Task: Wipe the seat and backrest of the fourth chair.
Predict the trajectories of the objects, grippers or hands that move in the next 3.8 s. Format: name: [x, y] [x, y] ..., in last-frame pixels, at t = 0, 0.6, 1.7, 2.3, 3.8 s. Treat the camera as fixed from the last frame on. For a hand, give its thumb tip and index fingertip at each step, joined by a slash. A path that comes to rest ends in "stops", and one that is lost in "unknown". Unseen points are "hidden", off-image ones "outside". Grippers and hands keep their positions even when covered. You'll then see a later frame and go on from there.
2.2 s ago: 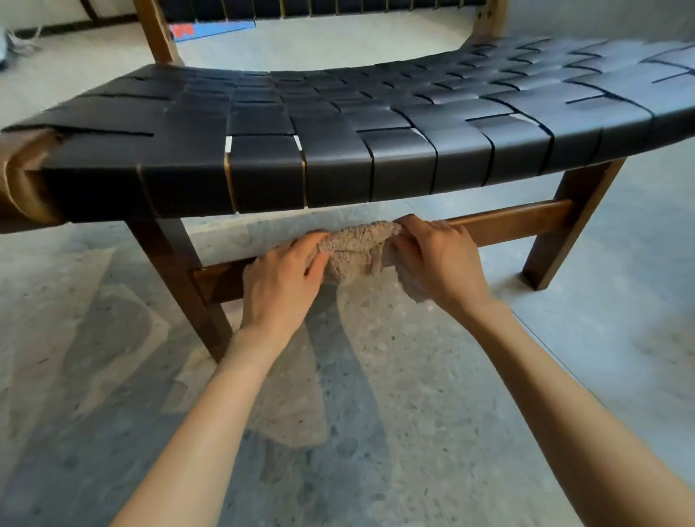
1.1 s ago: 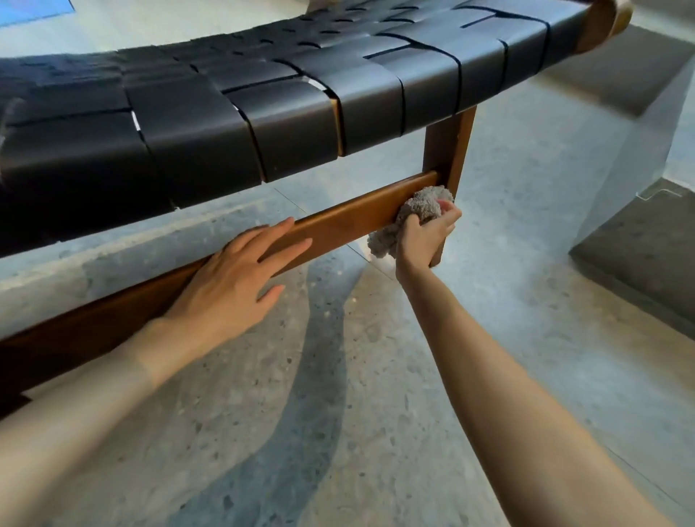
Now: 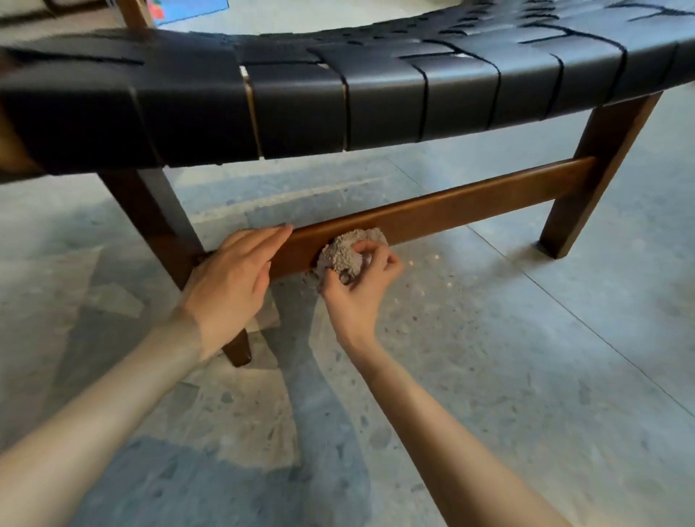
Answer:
gray-brown fluffy rag: [347, 254] [250, 294] [148, 219] [163, 253] [307, 309]
left hand: [268, 259]/[285, 216] [229, 317]/[223, 269] [120, 219]/[136, 212] [162, 268]/[157, 243] [294, 313]/[300, 304]
right hand: [330, 278]/[350, 252] [242, 301]/[255, 273] [150, 217]/[137, 220] [177, 285]/[179, 236] [325, 331]/[317, 281]

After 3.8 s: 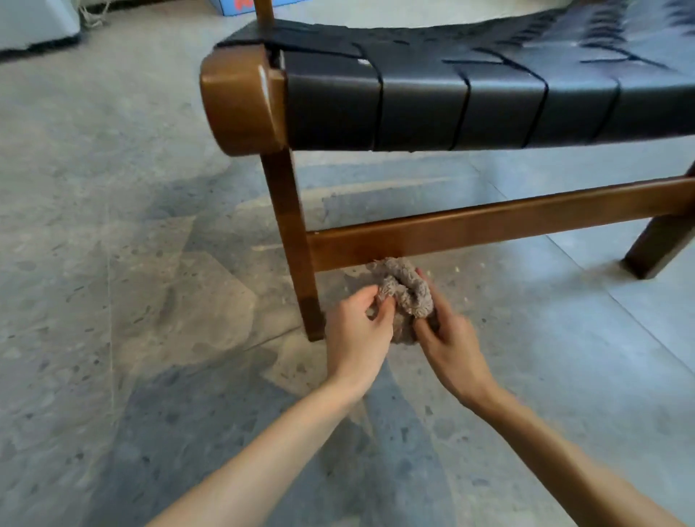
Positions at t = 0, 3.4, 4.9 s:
gray-brown fluffy rag: [400, 294] outside hidden
left hand: [390, 296]/[394, 289] outside/[691, 271] unknown
right hand: [414, 317]/[412, 269] outside unknown

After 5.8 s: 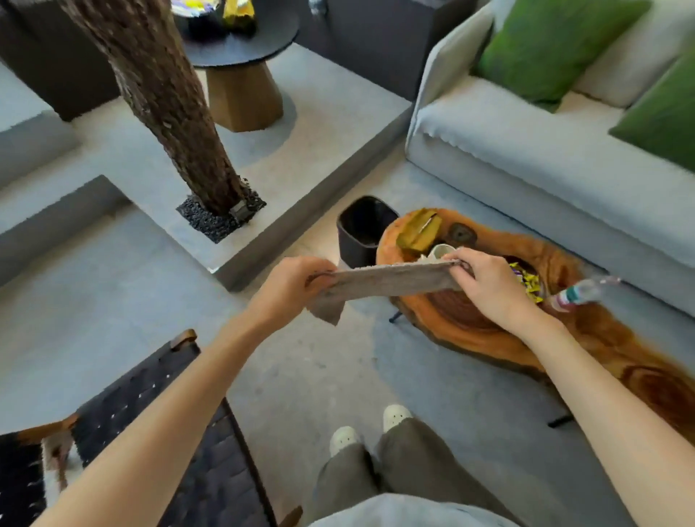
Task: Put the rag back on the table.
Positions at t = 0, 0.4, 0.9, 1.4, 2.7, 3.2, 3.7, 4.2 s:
gray-brown fluffy rag: [380, 285] [547, 372] outside outside [628, 379] [621, 382] [623, 371] [616, 367]
left hand: [331, 276]/[338, 281] [489, 315]/[487, 309] [648, 398]/[647, 391] [686, 331]/[688, 331] [595, 339]/[589, 337] [591, 352]/[570, 342] [591, 357]/[587, 354] [586, 353]/[580, 346]
right hand: [449, 268]/[438, 263] [639, 386]/[626, 380] outside outside [676, 396]/[670, 396] [659, 407]/[667, 416] [649, 370]/[656, 376] [617, 364]/[609, 357]

